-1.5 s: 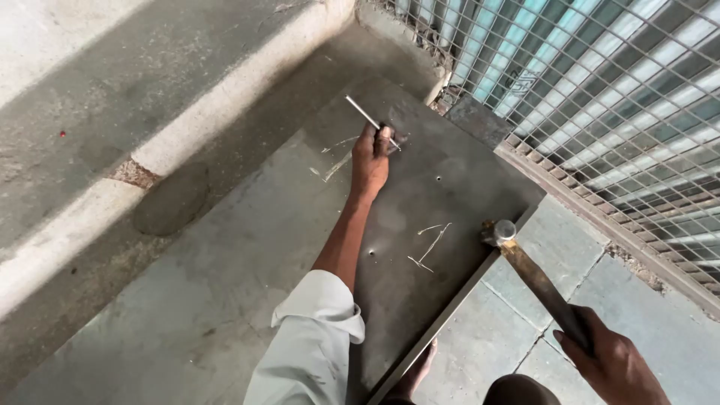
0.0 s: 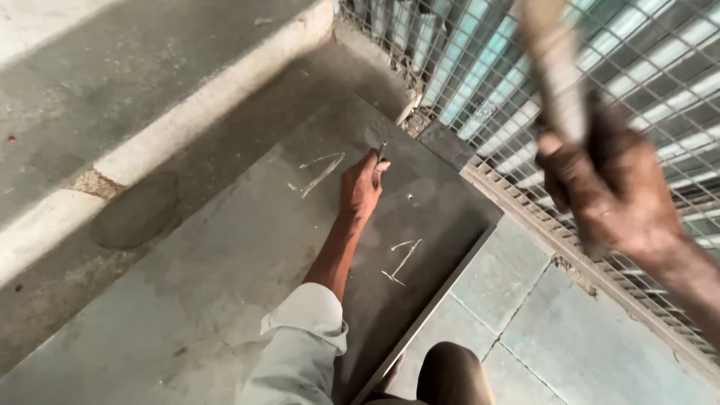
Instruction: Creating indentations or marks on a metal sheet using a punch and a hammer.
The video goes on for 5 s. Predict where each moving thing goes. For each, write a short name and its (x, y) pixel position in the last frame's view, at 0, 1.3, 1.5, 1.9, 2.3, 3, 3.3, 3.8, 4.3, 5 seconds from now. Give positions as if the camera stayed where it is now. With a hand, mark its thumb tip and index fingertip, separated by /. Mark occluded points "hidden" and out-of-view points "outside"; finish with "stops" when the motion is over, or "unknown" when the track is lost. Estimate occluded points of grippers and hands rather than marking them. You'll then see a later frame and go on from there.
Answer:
wooden-handled hammer: (557, 73) (495, 271) (456, 226) (376, 197) (529, 126) (379, 190) (478, 103) (466, 135) (543, 315) (426, 289)
thin metal punch: (379, 155) (288, 174) (298, 178) (307, 184) (289, 182) (291, 198) (309, 195) (308, 198) (192, 215) (183, 229)
left hand: (380, 164)/(379, 159) (301, 181)/(302, 183) (305, 181)/(305, 182) (314, 190)/(308, 191) (301, 189)/(302, 193) (300, 204)/(303, 194) (309, 201)/(305, 201) (312, 204)/(305, 205) (209, 205)/(220, 209) (201, 237)/(203, 241)
right hand: (539, 165)/(520, 140) (504, 330)/(511, 315) (482, 290)/(488, 268) (420, 242)/(430, 220) (489, 211)/(490, 203) (419, 234)/(426, 225) (468, 177)/(476, 150) (425, 212)/(429, 198) (505, 322)/(506, 323) (436, 333)/(442, 320)

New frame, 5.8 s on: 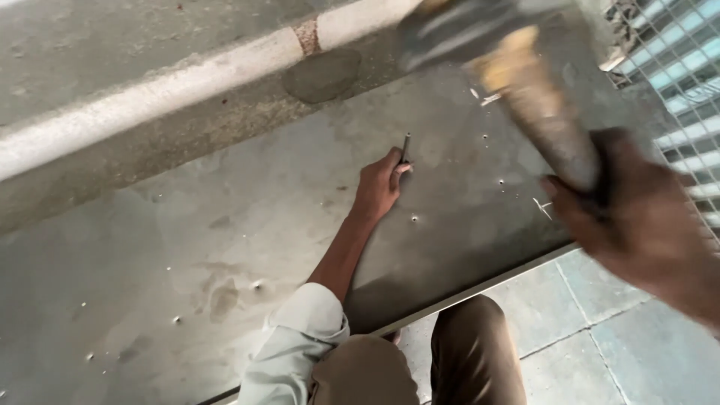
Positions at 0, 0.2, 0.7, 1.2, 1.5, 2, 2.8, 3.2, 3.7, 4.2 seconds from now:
wooden-handled hammer: (546, 118) (492, 159) (529, 126) (531, 217) (508, 219) (440, 172) (459, 123) (407, 198) (488, 196) (366, 190)
thin metal punch: (405, 152) (397, 158) (399, 154) (331, 136) (296, 158) (320, 170) (315, 180) (286, 186) (203, 199) (200, 202)
left hand: (408, 162)/(403, 156) (402, 161)/(399, 148) (399, 166)/(395, 160) (353, 146)/(354, 143) (308, 165)/(312, 166) (324, 178)/(315, 175) (322, 187)/(316, 184) (310, 188)/(308, 186) (219, 203)/(230, 202) (217, 208)/(220, 210)
right hand: (549, 190)/(577, 153) (536, 203)/(547, 189) (557, 187)/(577, 178) (556, 269)/(565, 251) (534, 268)/(549, 256) (472, 224)/(486, 206) (507, 177)/(517, 169) (461, 221)/(461, 203) (511, 245)/(517, 227) (394, 237)/(409, 223)

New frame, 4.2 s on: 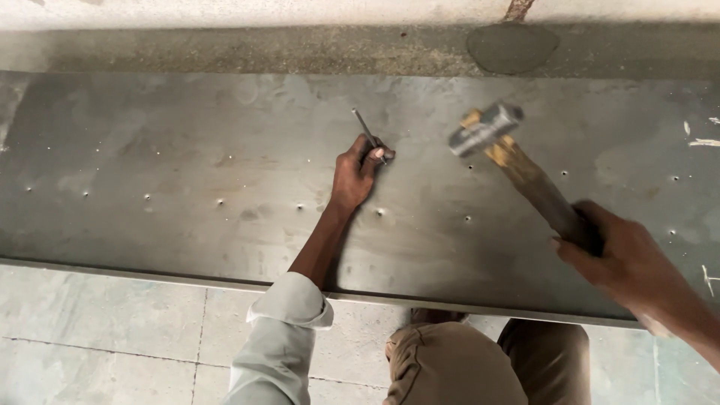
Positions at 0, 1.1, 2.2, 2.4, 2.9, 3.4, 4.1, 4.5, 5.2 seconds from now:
wooden-handled hammer: (538, 189) (559, 69) (646, 401) outside hidden hidden (385, 175) (399, 213) (465, 215)
thin metal punch: (370, 136) (384, 150) (389, 142) (394, 128) (335, 121) (332, 132) (340, 153) (330, 130) (343, 155)
left hand: (382, 148)/(381, 151) (388, 158)/(381, 155) (397, 152)/(390, 154) (399, 132)/(397, 135) (344, 133)/(348, 136) (336, 144)/(336, 143) (331, 158)/(333, 153) (332, 149)/(336, 143) (334, 159)/(335, 155)
right hand: (550, 245)/(567, 239) (551, 184)/(567, 163) (594, 382)/(596, 382) outside unknown

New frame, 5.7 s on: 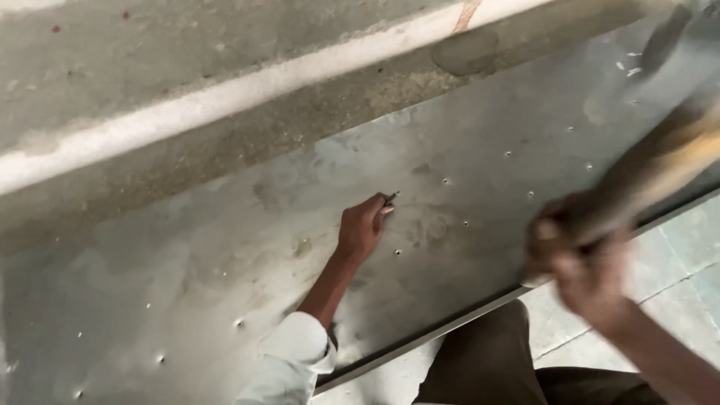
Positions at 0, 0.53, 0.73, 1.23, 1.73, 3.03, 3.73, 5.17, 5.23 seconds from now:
wooden-handled hammer: (641, 174) (471, 242) (473, 249) (470, 232) (412, 215) (428, 267) (425, 302) (327, 170) (402, 162)
thin metal punch: (389, 200) (313, 174) (287, 190) (292, 200) (324, 210) (151, 238) (183, 239) (221, 250) (223, 254)
left hand: (382, 208)/(384, 202) (339, 181)/(343, 181) (301, 194)/(304, 195) (310, 210)/(310, 208) (315, 221)/(322, 218) (206, 232)/(199, 229) (200, 244)/(207, 243) (222, 259)/(222, 258) (224, 259)/(223, 258)
right hand: (546, 232)/(552, 233) (488, 286)/(501, 280) (487, 288)/(501, 280) (486, 283)/(496, 272) (455, 253)/(469, 228) (453, 283)/(456, 260) (457, 328)/(462, 299) (345, 245)/(363, 229) (346, 238)/(359, 222)

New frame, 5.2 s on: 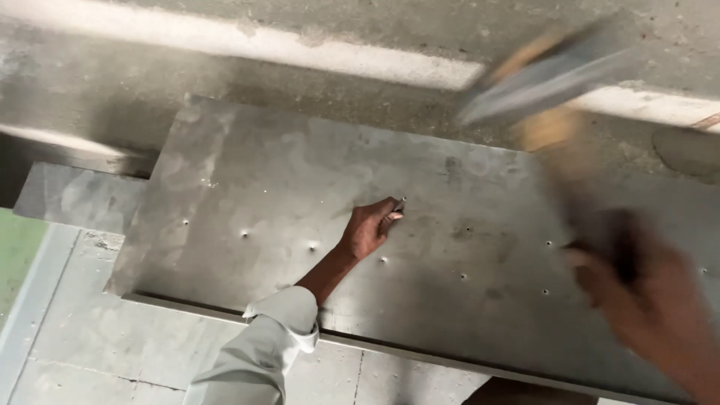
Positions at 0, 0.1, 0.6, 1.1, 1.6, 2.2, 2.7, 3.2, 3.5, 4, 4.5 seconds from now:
wooden-handled hammer: (574, 191) (672, 221) (571, 194) (529, 254) (516, 274) (553, 280) (410, 162) (421, 98) (363, 94) (460, 244) (474, 321)
thin metal punch: (398, 207) (398, 211) (357, 164) (349, 142) (166, 118) (236, 159) (259, 158) (271, 158) (270, 161) (257, 157) (298, 152)
left hand: (394, 214)/(395, 214) (396, 215)/(396, 214) (372, 172)/(375, 172) (359, 137)/(369, 141) (196, 110)/(204, 110) (250, 164)/(255, 167) (265, 170)/(263, 170) (275, 171)/(267, 171) (268, 173)/(265, 171) (269, 160)/(275, 163) (310, 161)/(316, 166)
right hand: (551, 261)/(570, 258) (555, 255)/(572, 251) (579, 243)/(600, 239) (557, 289)/(577, 298) (548, 302)/(563, 279) (566, 298)/(578, 285) (408, 189)/(426, 166) (352, 164)/(368, 155) (376, 143)/(388, 133) (467, 266)/(475, 249) (507, 350)/(496, 307)

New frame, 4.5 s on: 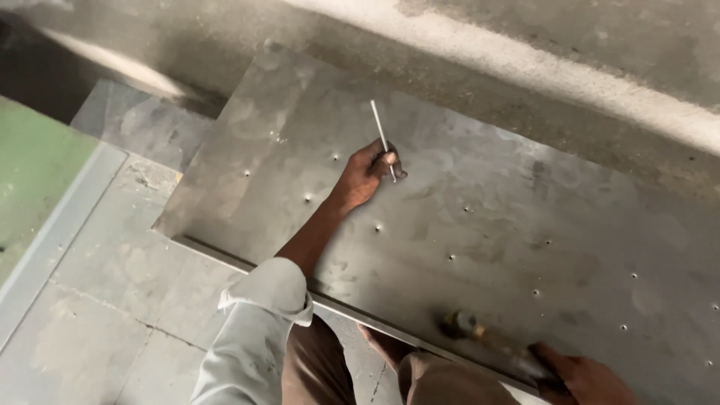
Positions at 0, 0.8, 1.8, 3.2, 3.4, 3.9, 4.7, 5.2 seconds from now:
wooden-handled hammer: (509, 352) (509, 170) (516, 198) (357, 119) (320, 92) (342, 156) (344, 116) (521, 217)
thin metal punch: (384, 141) (410, 162) (350, 126) (261, 111) (262, 109) (260, 117) (257, 108) (506, 209)
left hand: (395, 154)/(397, 160) (407, 175)/(402, 170) (368, 143)/(373, 146) (265, 124)/(256, 122) (266, 125)/(257, 125) (268, 129)/(260, 128) (264, 122)/(256, 120) (408, 230)/(397, 219)
right hand: (541, 392)/(534, 344) (518, 207)/(538, 188) (524, 239)/(534, 222) (366, 163)/(382, 144) (348, 128)/(358, 107) (381, 173)/(374, 140) (363, 151)/(369, 135) (519, 225)/(514, 256)

